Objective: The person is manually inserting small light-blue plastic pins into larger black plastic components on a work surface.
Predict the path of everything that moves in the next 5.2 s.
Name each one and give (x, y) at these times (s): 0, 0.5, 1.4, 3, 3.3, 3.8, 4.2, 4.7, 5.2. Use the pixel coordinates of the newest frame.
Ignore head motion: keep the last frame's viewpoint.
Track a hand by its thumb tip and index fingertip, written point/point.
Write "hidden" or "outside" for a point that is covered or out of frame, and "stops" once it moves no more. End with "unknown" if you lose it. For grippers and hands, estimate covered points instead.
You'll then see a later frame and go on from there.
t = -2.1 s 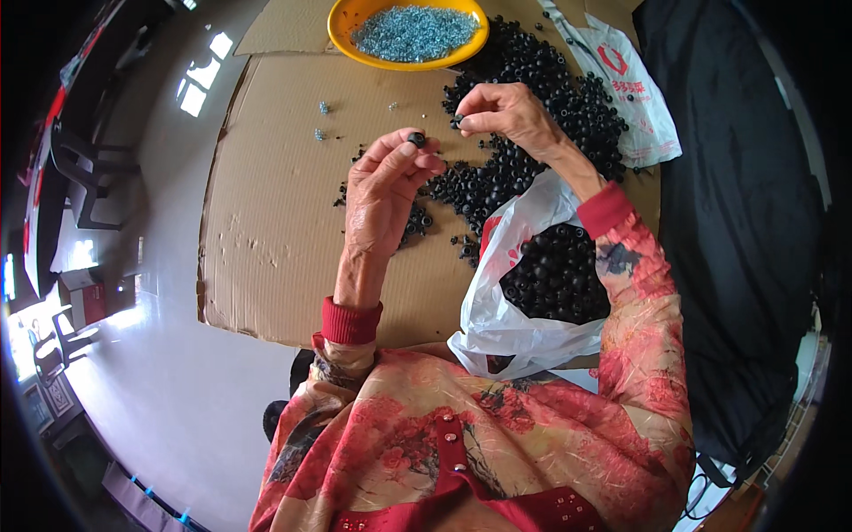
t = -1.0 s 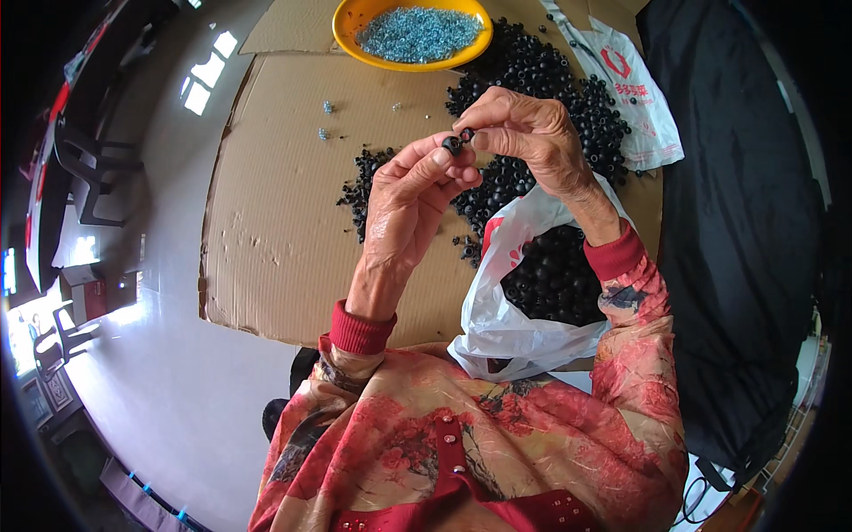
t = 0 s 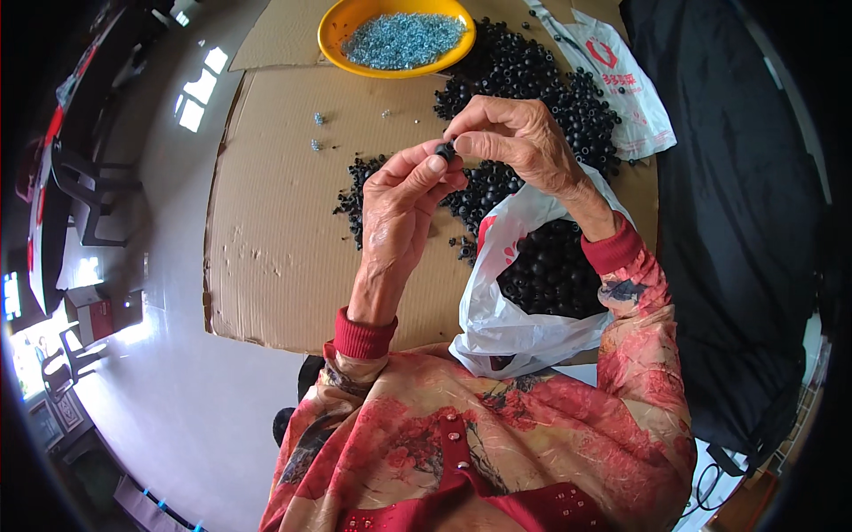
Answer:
white plastic bag of black beads: (539, 277) (539, 277) (539, 277) (544, 272) (538, 261) (533, 275) (544, 278) (558, 272) (565, 274)
black hollow plastic bead: (445, 152) (445, 154) (461, 165) hidden hidden hidden hidden hidden hidden
left hand: (433, 158)/(445, 148) (429, 159)/(443, 145) (444, 167)/(460, 158) (396, 182)/(411, 172) (505, 186)/(488, 179) (526, 242)/(507, 217) (517, 255)/(508, 235) (513, 237)/(511, 231) (526, 240)/(524, 234)
right hand: (459, 143)/(453, 140) (462, 146)/(459, 138) (471, 173)/(473, 152) (553, 220)/(564, 204) (551, 168)/(555, 144) (460, 142)/(455, 134) (421, 170)/(415, 165) (506, 151)/(506, 140) (600, 189)/(597, 131)

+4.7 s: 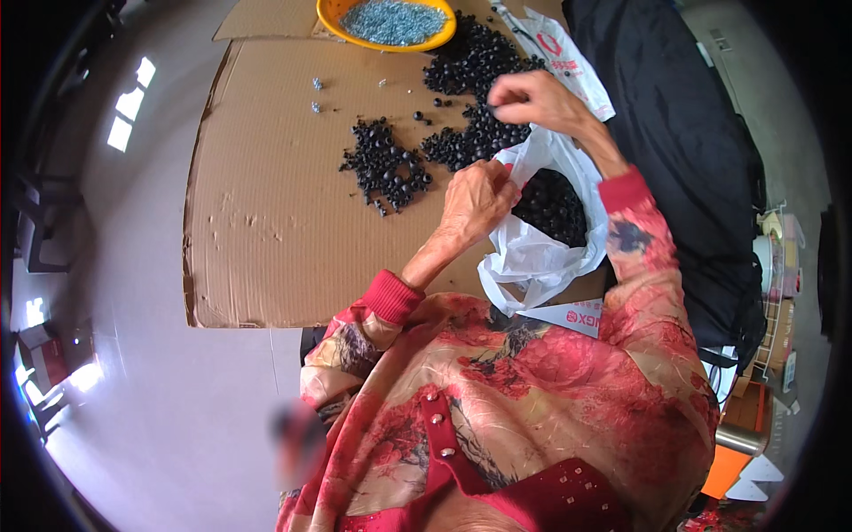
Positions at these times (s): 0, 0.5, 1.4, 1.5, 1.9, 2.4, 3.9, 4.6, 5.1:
white plastic bag of black beads: (542, 223) (547, 222) (526, 234) stops
pile of black plastic parts: (473, 93) (473, 93) (484, 101) (479, 96) (470, 104) (464, 105) (448, 115) (440, 127) (436, 143)
left hand: (512, 188)/(505, 186) (531, 184)/(530, 179) (472, 151)/(458, 142) (469, 152)/(455, 143) (456, 171)/(444, 158) (428, 193)/(422, 175) (319, 172)/(327, 159) (323, 136)/(304, 117) (352, 140)/(335, 123)
right hand: (504, 115)/(501, 107) (572, 150)/(570, 103) (514, 88)/(526, 78) (499, 81)/(509, 77) (488, 73)/(478, 66) (535, 120)/(543, 119) (544, 143)/(547, 142) (464, 120)/(457, 103) (427, 106)/(420, 83)

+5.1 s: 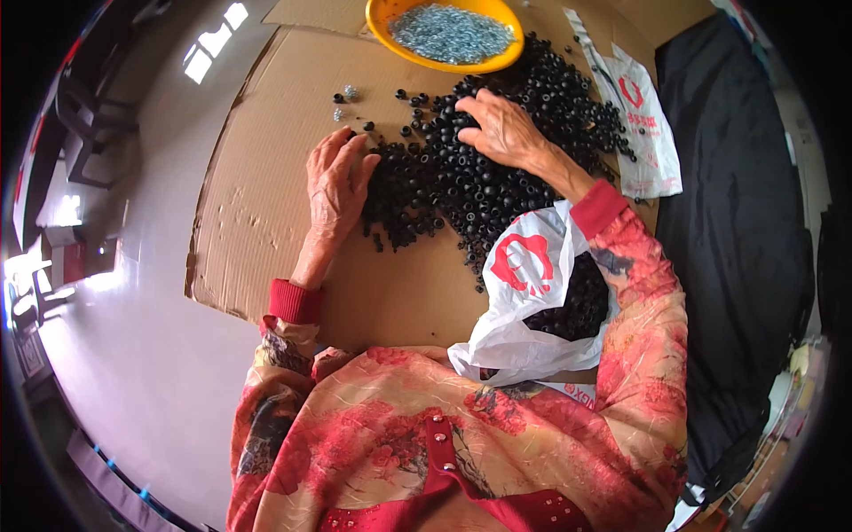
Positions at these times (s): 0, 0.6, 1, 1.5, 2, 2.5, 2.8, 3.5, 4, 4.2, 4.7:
left hand: (373, 158)/(359, 136) (391, 165)/(373, 139) (380, 155)/(366, 134) (372, 61)/(360, 41) (419, 74)/(418, 52) (441, 93)/(439, 62) (448, 110)/(448, 95) (454, 186)/(459, 147) (449, 218)/(452, 174) (447, 204)/(446, 163) (453, 223)/(446, 182)
right hand: (466, 134)/(464, 106) (410, 166)/(410, 123) (414, 124)/(412, 93) (477, 58)/(476, 57) (436, 96)/(441, 72) (445, 107)/(450, 77) (459, 123)/(466, 98) (476, 170)/(468, 135) (484, 148)/(477, 123) (479, 129)/(467, 105) (437, 97)/(431, 94)

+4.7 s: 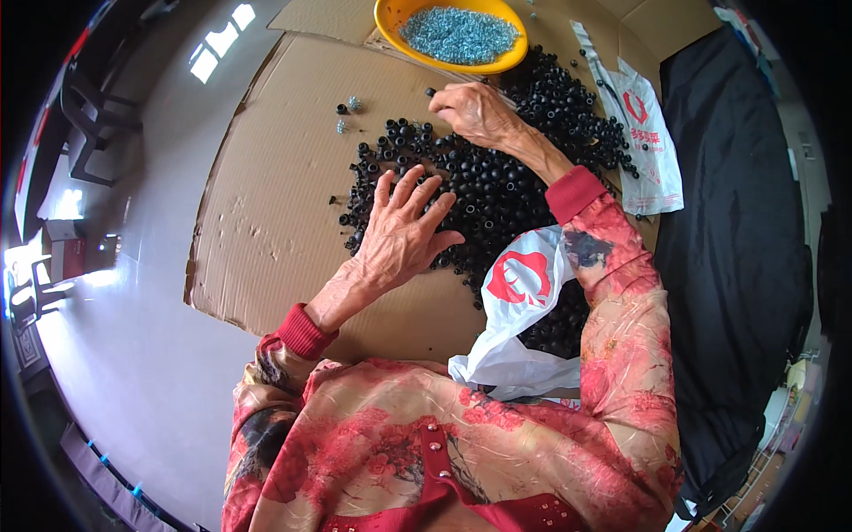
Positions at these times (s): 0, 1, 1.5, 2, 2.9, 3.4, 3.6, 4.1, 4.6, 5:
black hollow plastic bead: (430, 92) (438, 105) (431, 148) (417, 155) (396, 164) (419, 170) (428, 185) (482, 212) (474, 201) (467, 198)
small light-blue pin: hidden hidden hidden hidden (429, 126) (425, 170) hidden hidden hidden hidden
pile of black plastic parts: (479, 186) (470, 225) stops
left hand: (456, 239)/(450, 197) (426, 163)/(427, 156) (412, 148)/(444, 141) (430, 180)/(453, 175) (383, 168)/(405, 148) (406, 172)/(421, 155) (422, 192)/(431, 171) (472, 214)/(490, 201) (463, 201)/(480, 189) (454, 198)/(469, 189)
right hand: (444, 109)/(438, 106) (446, 112)/(443, 102) (452, 165)/(448, 136) (453, 192)/(449, 176) (438, 123)/(442, 118) (436, 172)/(445, 166) (446, 186)/(454, 180) (491, 213)/(508, 208) (490, 201)/(497, 195) (484, 123)/(481, 120)

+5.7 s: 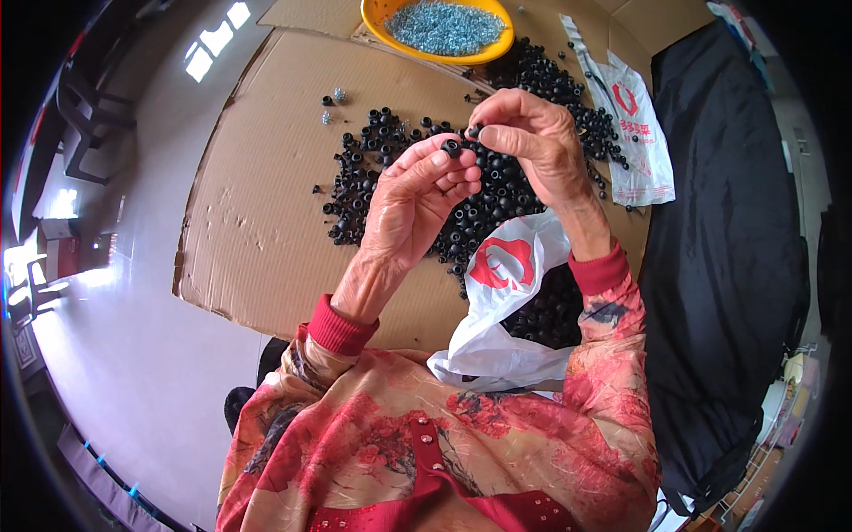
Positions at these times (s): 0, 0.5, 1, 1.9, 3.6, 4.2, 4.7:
white plastic bag of black beads: (516, 306) (516, 306) (516, 306) (516, 306) (516, 306) (545, 292) (517, 298)
black hollow plastic bead: (451, 148) (470, 140) (470, 139) (468, 146) (501, 224) hidden hidden
left hand: (435, 154)/(454, 135) (460, 151)/(468, 130) (464, 152)/(467, 129) (449, 149)/(462, 134) (490, 233)/(503, 216) (529, 278)/(528, 279) (497, 276)/(510, 205)
right hand: (486, 134)/(478, 120) (495, 128)/(490, 118) (488, 134)/(487, 126) (481, 159)/(489, 133) (532, 239)/(522, 193) (569, 198)/(567, 186) (456, 125)/(452, 116)

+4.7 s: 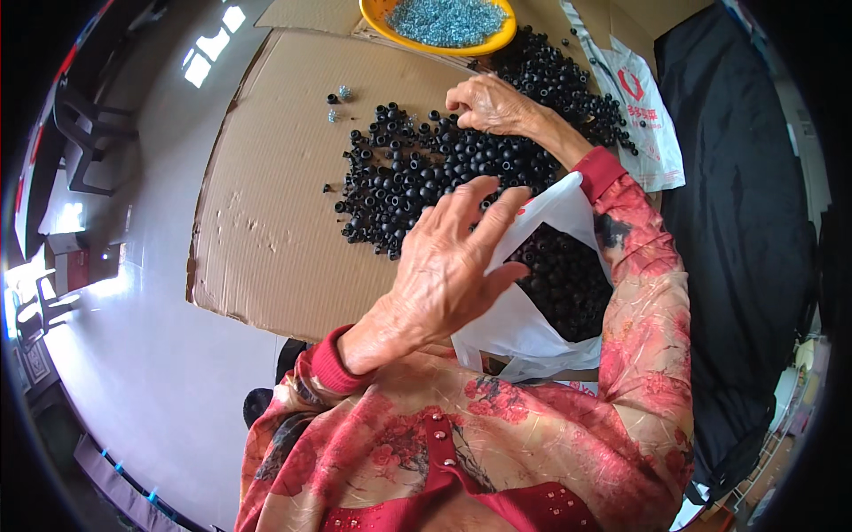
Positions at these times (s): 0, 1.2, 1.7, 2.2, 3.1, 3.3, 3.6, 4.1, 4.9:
black hollow plastic bead: hidden (444, 118) (419, 124) (424, 133) (388, 149) (384, 138) (393, 135) (424, 151) (354, 136)
left hand: (513, 268)/(524, 196) (446, 130)/(435, 106) (406, 131)/(423, 123) (408, 137)/(431, 139) (375, 152)/(391, 150) (369, 143)/(387, 141) (376, 140)/(393, 137) (411, 156)/(424, 151) (346, 143)/(360, 142)
right hand: (464, 116)/(459, 106) (456, 105)/(444, 121) (438, 134)/(433, 111) (436, 128)/(423, 123) (419, 113)/(413, 111) (420, 117)/(420, 114) (417, 123)/(421, 119) (431, 155)/(439, 146) (462, 100)/(457, 101)

